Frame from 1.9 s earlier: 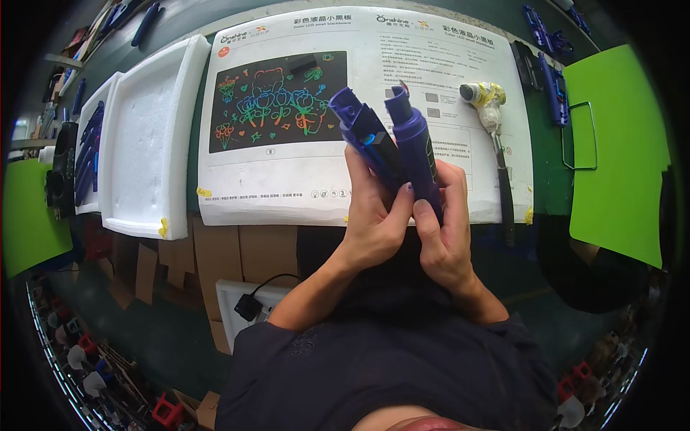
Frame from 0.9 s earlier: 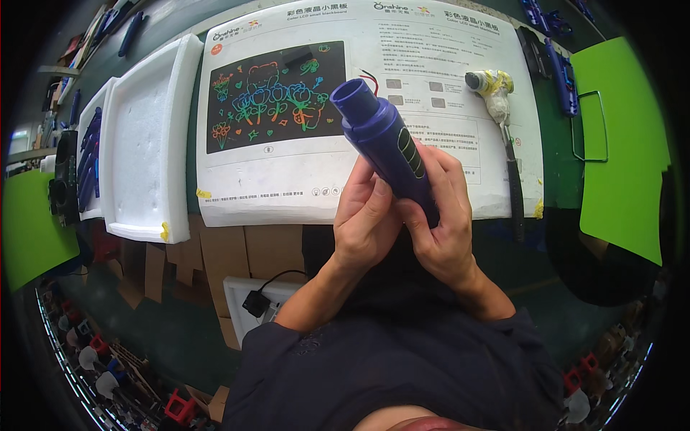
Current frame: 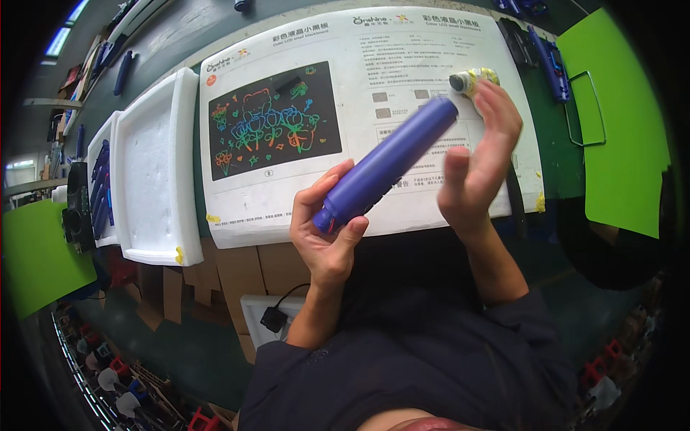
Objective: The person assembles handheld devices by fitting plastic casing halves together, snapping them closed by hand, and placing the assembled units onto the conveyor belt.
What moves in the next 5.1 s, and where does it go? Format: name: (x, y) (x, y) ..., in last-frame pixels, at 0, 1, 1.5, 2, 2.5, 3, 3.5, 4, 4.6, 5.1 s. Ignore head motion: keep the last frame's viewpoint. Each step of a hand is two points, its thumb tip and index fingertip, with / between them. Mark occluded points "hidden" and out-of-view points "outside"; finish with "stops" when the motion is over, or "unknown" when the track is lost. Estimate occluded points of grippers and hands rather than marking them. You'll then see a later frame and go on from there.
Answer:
blue plastic handheld device casing: (388, 164) (363, 194) (384, 187) (391, 155) outside outside stops
blue plastic handheld device casing: outside outside outside outside outside outside (325, 39) (393, 156) (398, 155) (393, 157)
left hand: (367, 222)/(331, 180) (361, 237)/(324, 186) (340, 221)/(321, 187) (359, 192)/(374, 200) (372, 188)/(361, 176) (378, 187)/(370, 179) (336, 150)/(337, 123) (388, 170)/(371, 143) (393, 203)/(375, 142) (392, 205)/(365, 150)
right hand: (447, 147)/(470, 101) (406, 143)/(407, 123) (452, 164)/(426, 132) (387, 166)/(410, 105) outside outside (389, 84)/(383, 42) (408, 203)/(410, 170) (418, 214)/(420, 156) (403, 210)/(415, 147)

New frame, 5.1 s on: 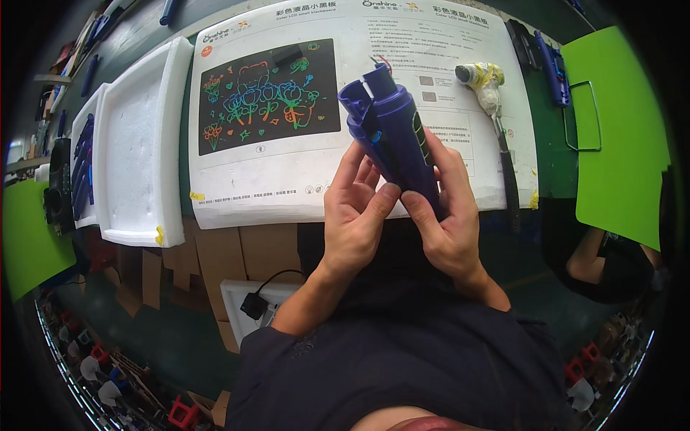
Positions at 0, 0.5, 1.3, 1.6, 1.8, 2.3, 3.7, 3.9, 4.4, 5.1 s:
blue plastic handheld device casing: (394, 140) (389, 146) (393, 196) (401, 158) (424, 161) (397, 196) (366, 134) (349, 107) outside outside
left hand: (396, 187)/(370, 129) (396, 186)/(373, 130) (421, 230)/(381, 177) (381, 221)/(330, 176) (399, 221)/(363, 198) (419, 237)/(374, 182) (331, 160)/(378, 164) (343, 158)/(359, 147) (337, 151)/(328, 131) (318, 142)/(313, 121)
right hand: (406, 193)/(424, 130) (398, 198)/(411, 134) (430, 133)/(429, 155) (485, 154)/(446, 117) (460, 165)/(411, 134) (438, 145)/(431, 158) (386, 165)/(395, 119) (348, 158)/(371, 105) outside outside

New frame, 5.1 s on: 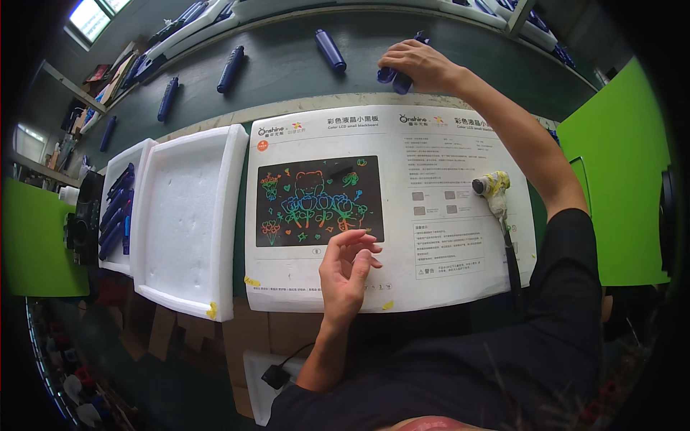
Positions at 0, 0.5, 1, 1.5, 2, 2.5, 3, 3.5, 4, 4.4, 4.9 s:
blue plastic handheld device casing: (401, 69) (431, 275) (421, 264) (412, 267) (425, 255) (421, 257) (428, 292) (434, 257) (424, 283) (425, 280) (440, 274)
left hand: (367, 249)/(362, 230) (403, 253)/(433, 238) (420, 269)/(392, 236) (431, 275)/(399, 244) (426, 281)/(408, 229) (423, 286)/(409, 233) (433, 313)/(404, 270) (414, 298)/(371, 270) (414, 299)/(389, 260) (431, 293)/(397, 267) (413, 305)/(385, 285)
right hand: (408, 81)/(381, 69) (455, 284)/(467, 246) (436, 288)/(448, 258) (432, 302)/(442, 271) (438, 280)/(440, 256) (428, 285)/(439, 258) (445, 260)/(447, 262) (479, 258)/(462, 218) (432, 273)/(436, 253) (438, 224)/(429, 249) (488, 234)/(460, 218)

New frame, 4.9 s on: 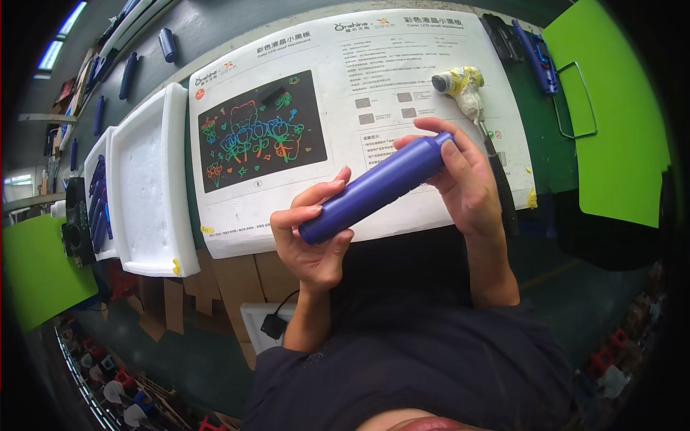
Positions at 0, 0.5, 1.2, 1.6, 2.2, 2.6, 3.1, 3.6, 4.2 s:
blue plastic handheld device casing: (377, 189) (367, 166) (361, 136) outside outside stops
left hand: (356, 233)/(314, 210) (335, 206)/(353, 186) (363, 190)/(360, 166) (337, 182)/(333, 171) (461, 199)/(558, 161) unknown
right hand: (450, 135)/(415, 121) (429, 145)/(411, 112) (361, 167)/(368, 109) outside (618, 54)/outside unknown

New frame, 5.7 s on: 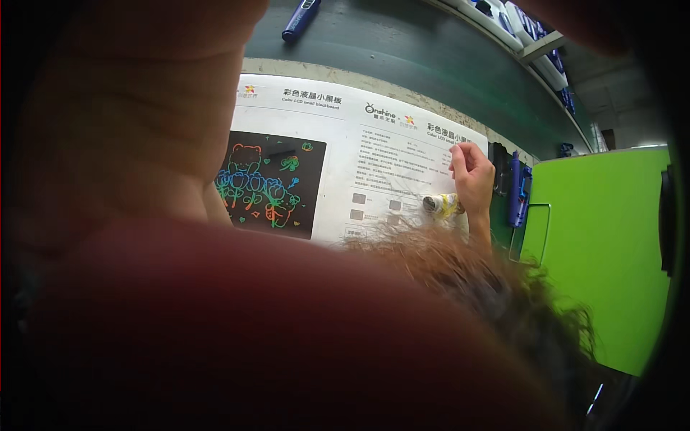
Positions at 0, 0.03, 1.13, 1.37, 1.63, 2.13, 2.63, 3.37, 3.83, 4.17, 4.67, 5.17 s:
left hand: (309, 48)/outside (318, 54)/outside (273, 98)/(270, 12) (267, 136)/(258, 49) (276, 140)/(261, 27) (351, 130)/(340, 27) (373, 145)/(356, 32) (467, 130)/(453, 12) (390, 81)/outside unknown
right hand: (452, 147)/(450, 150) (452, 146)/(450, 150) (634, 313)/(633, 232) unknown

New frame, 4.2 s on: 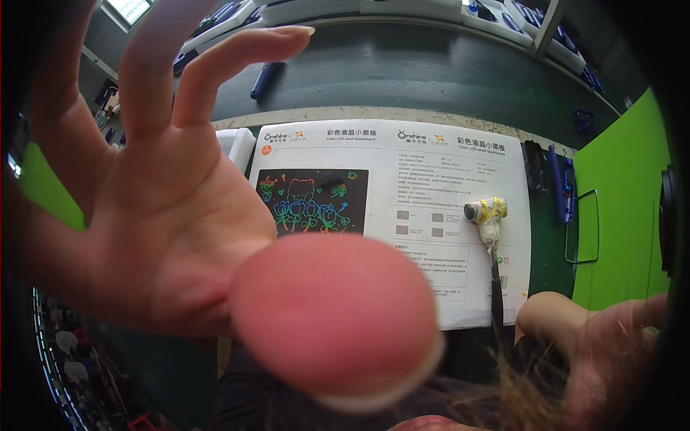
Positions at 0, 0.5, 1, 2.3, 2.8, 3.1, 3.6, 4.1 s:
blue plastic handheld device casing: (583, 121) (583, 121) (583, 121) (583, 121) (583, 121) (583, 121) (583, 121) (551, 108)
left hand: (231, 62)/outside (453, 177)/(451, 164) (447, 219)/(449, 213) (440, 215)/(440, 211) (437, 218)/(439, 215) stops

